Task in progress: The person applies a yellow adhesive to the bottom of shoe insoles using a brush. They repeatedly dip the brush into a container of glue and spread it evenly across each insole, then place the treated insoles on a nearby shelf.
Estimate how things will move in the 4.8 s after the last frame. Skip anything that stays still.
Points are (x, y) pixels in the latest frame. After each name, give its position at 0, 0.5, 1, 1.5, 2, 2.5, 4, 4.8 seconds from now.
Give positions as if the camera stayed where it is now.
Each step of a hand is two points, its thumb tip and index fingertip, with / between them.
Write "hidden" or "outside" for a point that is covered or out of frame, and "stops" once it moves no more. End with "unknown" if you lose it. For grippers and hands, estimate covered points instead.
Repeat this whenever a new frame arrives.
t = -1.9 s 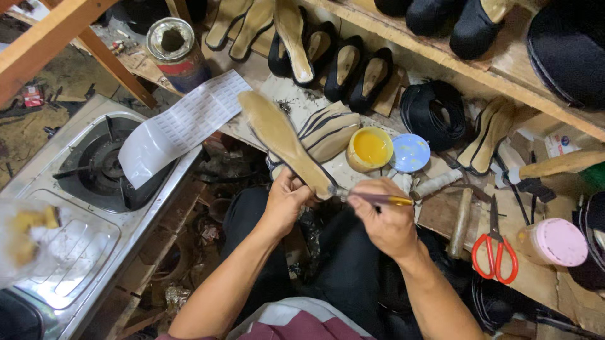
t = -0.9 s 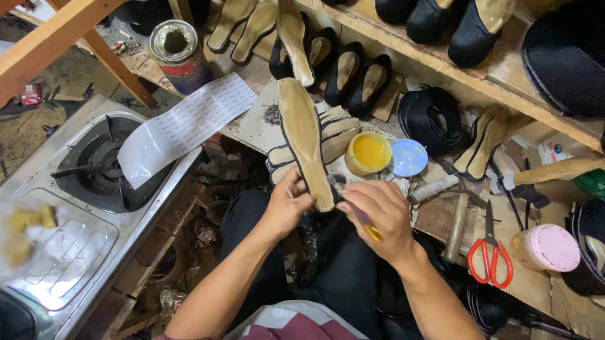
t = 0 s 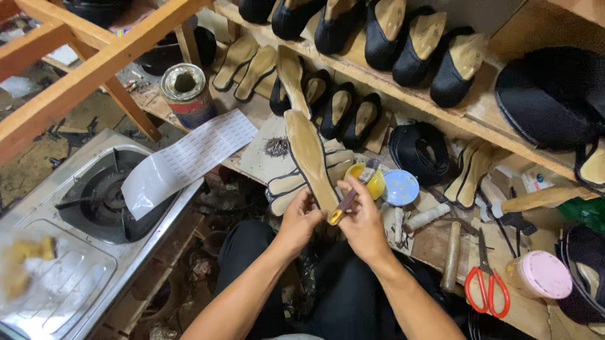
glue brush with purple and yellow handle: (348, 199) (351, 113) (339, 107) (345, 115) (354, 199) (346, 278) (354, 116) (350, 111)
tan insole with black edge: (311, 161) (326, 94) (315, 88) (317, 95) (321, 99) (321, 99) (326, 98) (323, 91)
stack of tan insoles: (295, 184) (295, 184) (295, 184) (295, 184) (316, 174) (326, 180) (315, 278) (313, 280)
left hand: (326, 212)/(326, 189) (267, 232)/(267, 211) (248, 246)/(253, 230) (258, 247)/(261, 232) (301, 199)/(295, 170) (313, 202)/(296, 185) (290, 300)/(296, 264) (296, 303)/(306, 282)
right hand: (337, 213)/(349, 179) (339, 124)/(352, 96) (331, 117)/(341, 91) (336, 124)/(344, 101) (346, 203)/(350, 180) (333, 288)/(340, 263) (341, 121)/(357, 99) (339, 119)/(348, 94)

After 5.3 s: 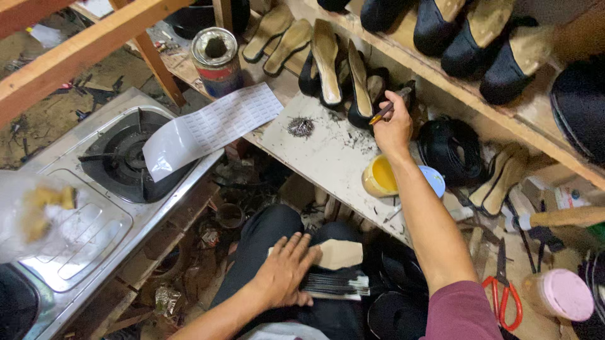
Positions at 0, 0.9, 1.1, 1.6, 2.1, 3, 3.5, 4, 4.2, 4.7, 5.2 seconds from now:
glue brush with purple and yellow handle: (388, 110) (405, 281) (404, 289) (389, 289) (377, 257) (306, 241) (292, 173) (300, 143) (308, 165) (293, 121) (354, 182)
stack of tan insoles: (329, 269) (279, 110) (283, 114) (281, 109) (302, 126) (282, 185) (250, 161) (251, 180) (273, 181) (228, 187) (263, 148)
tan insole with black edge: hidden hidden hidden hidden hidden hidden hidden (278, 99) (278, 99) (280, 98) (311, 139)
left hand: (309, 296)/(318, 243) (289, 125)/(269, 110) (290, 120)/(261, 94) (282, 142)/(265, 118) (292, 176)/(275, 143) (281, 212)/(298, 209) (262, 193)/(260, 182) (272, 208)/(271, 200) (288, 212)/(286, 201) (250, 207)/(248, 202) (277, 166)/(281, 163)
right hand: (377, 116)/(387, 93) (388, 278)/(403, 260) (386, 285)/(401, 267) (372, 290)/(386, 270) (357, 259)/(374, 237) (293, 254)/(309, 223) (284, 191)/(287, 162) (286, 156)/(301, 129) (291, 178)/(306, 150) (284, 134)/(291, 107) (327, 191)/(350, 164)

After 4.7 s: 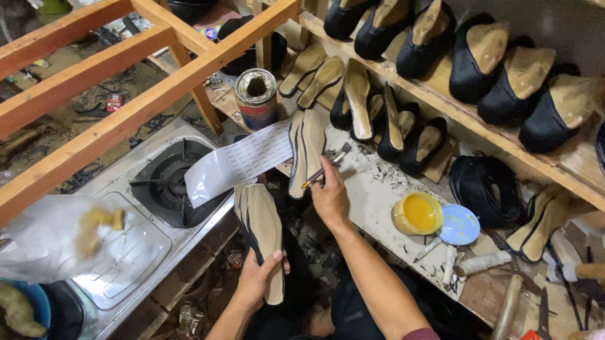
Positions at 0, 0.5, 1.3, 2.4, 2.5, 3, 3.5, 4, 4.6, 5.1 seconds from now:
glue brush with purple and yellow handle: (324, 168) (385, 236) (428, 278) (389, 264) (367, 267) (372, 296) (472, 255) (439, 228) (443, 217) (460, 235)
stack of tan insoles: (262, 234) (297, 199) (356, 200) (370, 199) stops
tan insole with black edge: (313, 146) (343, 192) (394, 223) (359, 211) (337, 210) (294, 158) (302, 221) (303, 200) (338, 250) (330, 276)
left hand: (280, 251)/(277, 245) (308, 213)/(311, 207) (362, 208)/(340, 182) (341, 222)/(336, 202) (335, 222)/(331, 201) (293, 168)/(285, 147) (312, 240)/(314, 214) (305, 198)/(301, 190) (340, 245)/(343, 207) (332, 269)/(333, 229)
right hand: (316, 180)/(324, 155) (356, 242)/(381, 218) (401, 275)/(431, 258) (363, 262)/(382, 243) (345, 268)/(363, 252) (354, 301)/(368, 279) (466, 253)/(458, 246) (427, 229)/(433, 223) (432, 217)/(437, 219) (450, 236)/(451, 231)

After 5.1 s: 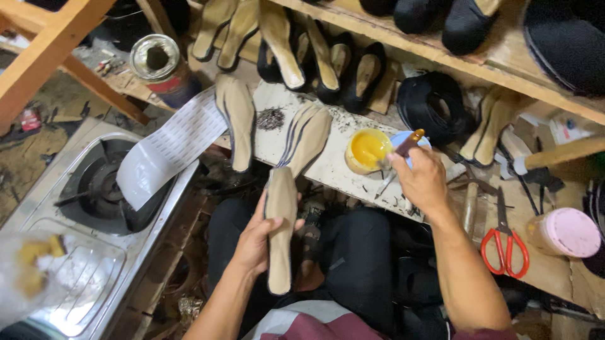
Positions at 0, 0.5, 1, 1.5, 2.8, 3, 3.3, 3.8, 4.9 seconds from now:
glue brush with purple and yellow handle: (401, 151) (356, 178) (333, 194) (325, 197) (370, 183) (394, 142) (398, 144) (385, 157) (385, 155)
tan insole with black edge: (280, 228) (304, 238) (293, 235) (289, 216) (265, 189) (274, 198) (282, 206) (309, 218) (311, 213)
left hand: (279, 220)/(276, 181) (305, 236)/(302, 191) (258, 197)/(302, 187) (240, 197)/(298, 179) (245, 195)/(252, 159) (253, 196)/(271, 170) (265, 202)/(276, 176) (292, 223)/(306, 189) (296, 222)/(307, 186)
right hand: (391, 155)/(393, 150) (335, 180)/(343, 173) (315, 206)/(316, 199) (309, 207)/(311, 200) (352, 193)/(356, 184) (382, 145)/(388, 141) (388, 149)/(390, 146) (370, 165)/(369, 157) (366, 160)/(366, 153)

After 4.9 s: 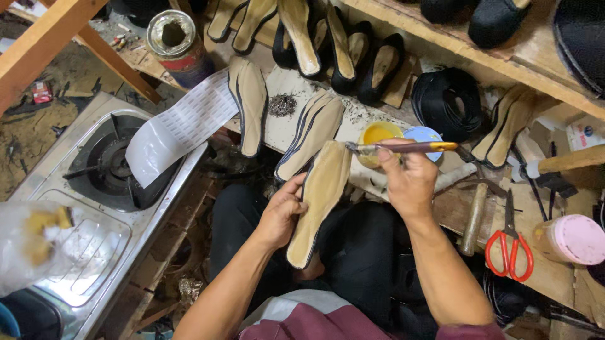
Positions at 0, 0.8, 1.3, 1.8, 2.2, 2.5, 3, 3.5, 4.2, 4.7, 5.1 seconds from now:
glue brush with purple and yellow handle: (399, 147) (346, 187) (376, 163) (347, 174) (354, 182) (357, 189) (336, 222) (367, 160) (417, 80) (400, 69) (393, 68)
tan insole with black edge: (319, 202) (306, 164) (308, 166) (305, 157) (301, 152) (293, 142) (284, 135) (319, 135) (390, 65) (380, 56) (376, 55)
left hand: (303, 210)/(316, 175) (295, 175)/(293, 151) (298, 194)/(306, 164) (299, 183)/(304, 154) (298, 176)/(297, 146) (294, 166)/(288, 138) (288, 157)/(279, 132) (323, 160)/(318, 134) (344, 74)/(337, 72) (344, 73)/(340, 66) (342, 79)/(336, 72)
right hand: (379, 152)/(380, 144) (342, 194)/(334, 189) (361, 169)/(357, 160) (335, 184)/(332, 177) (341, 188)/(340, 180) (339, 196)/(340, 191) (331, 225)/(331, 212) (349, 185)/(369, 146) (400, 99)/(431, 64) (390, 89)/(415, 50) (385, 85)/(410, 48)

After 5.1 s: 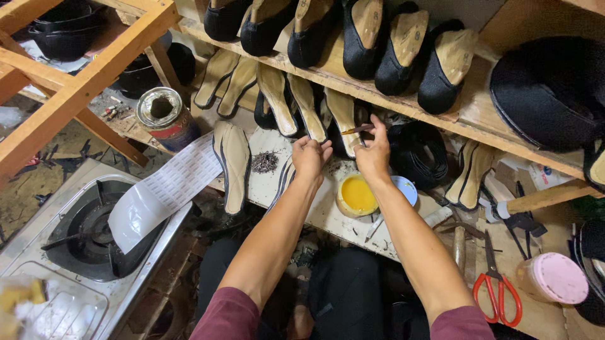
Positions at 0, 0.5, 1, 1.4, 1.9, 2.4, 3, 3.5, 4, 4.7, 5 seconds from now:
glue brush with purple and yellow handle: (361, 129) (353, 130) (361, 139) (398, 189) (367, 250) (358, 222) (332, 226) (391, 198) (379, 193) (384, 209) (347, 237)
stack of tan insoles: (285, 179) (285, 179) (285, 179) (285, 179) (296, 206) (309, 266) (315, 298) (286, 293) (281, 287) (295, 284) (312, 287)
left hand: (317, 141)/(311, 134) (318, 146)/(310, 135) (321, 160)/(315, 147) (285, 187)/(292, 189) (276, 230)/(264, 218) (290, 305)/(296, 286) (315, 312)/(320, 293) (289, 302)/(289, 285) (275, 280)/(285, 267) (282, 275)/(295, 256) (295, 279)/(310, 259)
right hand: (355, 144)/(373, 112) (343, 142)/(359, 112) (361, 151)/(372, 125) (391, 194)/(404, 172) (357, 258)/(367, 234) (334, 240)/(363, 207) (314, 262)/(341, 221) (382, 202)/(381, 195) (371, 198)/(371, 196) (376, 211)/(374, 213) (332, 244)/(339, 234)

